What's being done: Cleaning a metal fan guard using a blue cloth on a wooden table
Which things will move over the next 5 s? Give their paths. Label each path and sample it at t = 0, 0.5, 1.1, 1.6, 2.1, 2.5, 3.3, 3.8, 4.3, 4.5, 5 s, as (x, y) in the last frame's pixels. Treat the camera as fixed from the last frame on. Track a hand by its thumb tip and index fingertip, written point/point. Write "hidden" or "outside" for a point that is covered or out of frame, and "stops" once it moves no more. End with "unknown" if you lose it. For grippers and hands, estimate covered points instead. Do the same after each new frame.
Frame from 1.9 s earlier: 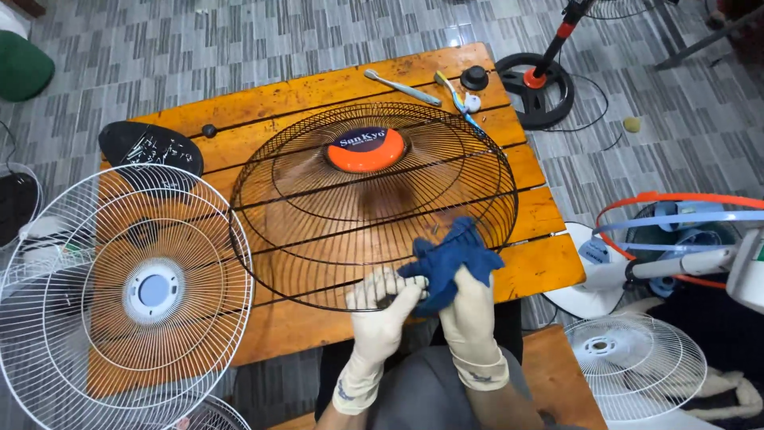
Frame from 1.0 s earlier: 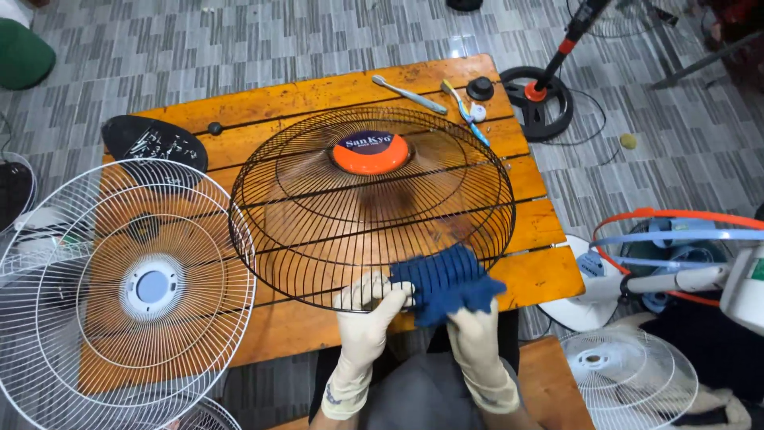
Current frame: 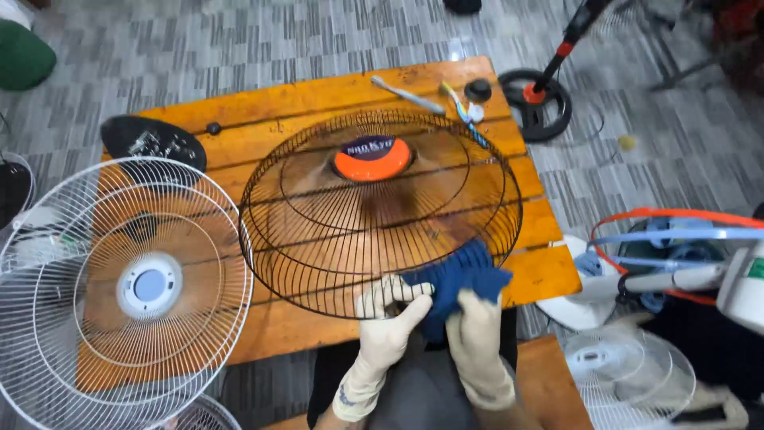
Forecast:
blue cloth: (460, 282) (450, 279) (458, 282) (447, 281) (437, 287) (439, 296) (441, 289) (441, 284) (452, 285) (451, 298) (459, 286)
left hand: (425, 299)/(427, 291) (422, 304)/(423, 294) (427, 306)/(421, 275) (419, 302)/(419, 280) (413, 302)/(418, 315) (397, 294)/(409, 297) (391, 297)/(402, 295) (414, 304)/(418, 301) (425, 305)/(431, 297) (416, 293)/(423, 296) (420, 296)/(429, 297)
right hand: (455, 307)/(448, 301) (450, 289)/(453, 277) (456, 307)/(449, 292) (441, 283)/(451, 270) (437, 294)/(443, 272) (431, 308)/(426, 308) (442, 310)/(443, 312) (434, 304)/(428, 285) (441, 304)/(440, 301) (459, 307)/(458, 294) (449, 291)/(452, 268)

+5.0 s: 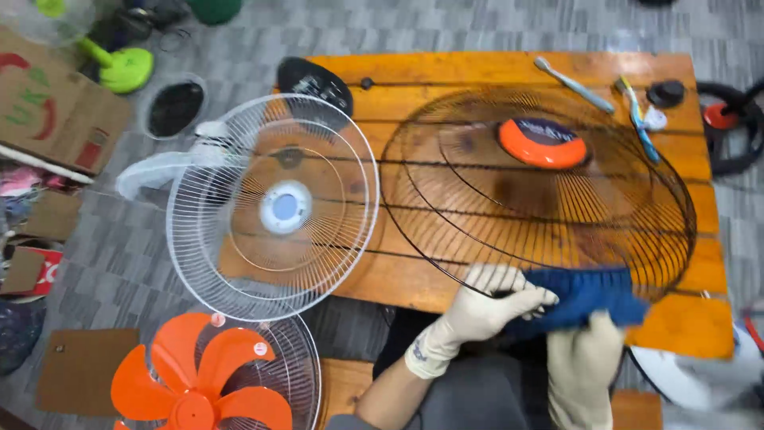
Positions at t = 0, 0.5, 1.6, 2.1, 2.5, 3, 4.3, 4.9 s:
black wire fan guard with orange badge: (537, 193) (517, 187) (522, 185) (518, 187) (518, 191) (512, 183) (513, 189) (514, 189)
blue cloth: (580, 300) (563, 295) (562, 285) (558, 284) (555, 286) (546, 289) (556, 298) (544, 304)
left hand: (541, 293)/(550, 297) (509, 274)/(496, 283) (516, 275)/(522, 277) (517, 283)/(521, 289) (512, 283)/(515, 291) (498, 278)/(495, 291) (522, 279)/(527, 283) (526, 280)/(523, 291)
right hand: (566, 301)/(578, 278) (550, 304)/(541, 295) (540, 284)/(538, 292) (550, 283)/(561, 290) (548, 289)/(549, 293) (532, 297)/(522, 300) (532, 294)/(534, 295) (534, 304)/(551, 290)

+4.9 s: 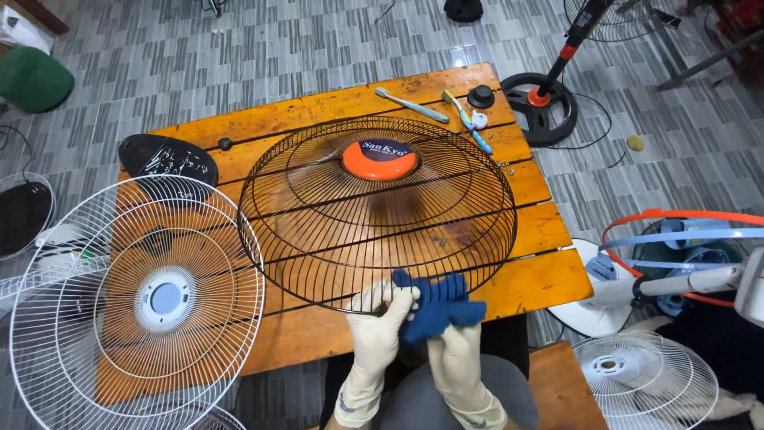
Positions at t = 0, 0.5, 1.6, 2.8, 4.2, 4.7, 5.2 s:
black wire fan guard with orange badge: (377, 211) (387, 211) (379, 208) (385, 213) (397, 215) (391, 212) (387, 209)
blue cloth: (438, 305) (451, 282) (452, 298) (450, 301) (455, 280) (456, 284) (448, 289)
left hand: (413, 289)/(414, 301) (427, 293)/(419, 318) (411, 287)/(420, 274) (402, 290)/(411, 286) (422, 295)/(430, 293) (414, 295)/(421, 289) (405, 293)/(412, 284)
right hand: (430, 308)/(439, 289) (451, 276)/(457, 280) (442, 300)/(445, 286) (435, 302)/(441, 314) (455, 277)/(455, 272) (452, 285)/(457, 277) (442, 288)/(442, 277)

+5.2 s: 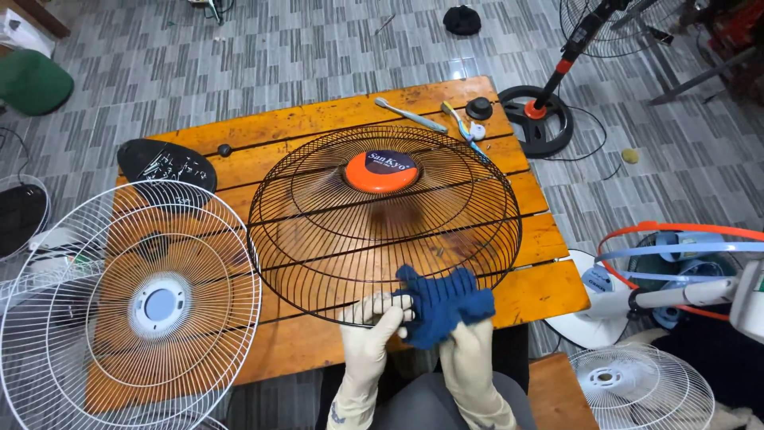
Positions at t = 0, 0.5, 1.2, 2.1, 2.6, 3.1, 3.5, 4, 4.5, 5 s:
blue cloth: (445, 303) (446, 307) (437, 311) (434, 291) (435, 322) (435, 301) (433, 304) (436, 304) (433, 304) (432, 317)
left hand: (401, 307)/(409, 298) (405, 304)/(409, 294) (401, 298)/(411, 292) (395, 302)/(406, 298) (380, 302)/(392, 300) (409, 310)/(410, 326) (401, 313)/(406, 324) (400, 314)/(404, 321) (395, 312)/(401, 320) (399, 313)/(401, 303)
right hand: (439, 303)/(439, 292) (429, 313)/(435, 304) (419, 322)/(431, 326) (436, 294)/(438, 291) (421, 326)/(420, 352) (431, 290)/(436, 300) (431, 298)/(432, 293) (435, 303)/(447, 312) (431, 306)/(437, 299) (418, 317)/(420, 319)

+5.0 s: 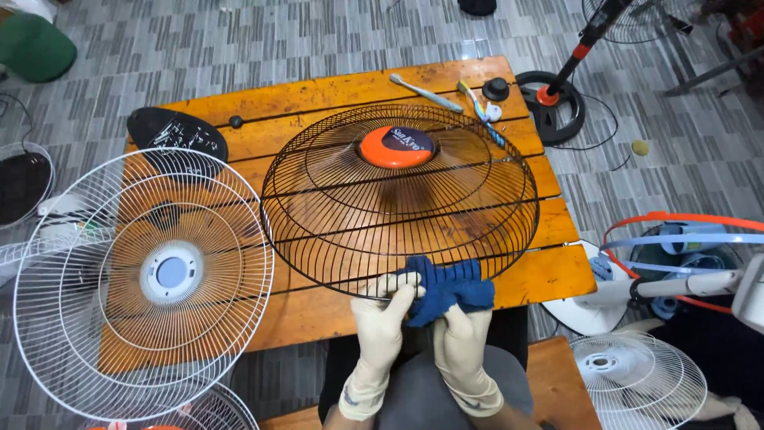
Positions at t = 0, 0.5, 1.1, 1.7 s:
blue cloth: (448, 289) (441, 292) (443, 278) (447, 273)
right hand: (433, 289)/(436, 291) (424, 291)/(430, 310) (433, 280)/(432, 268) (446, 269)/(450, 270)

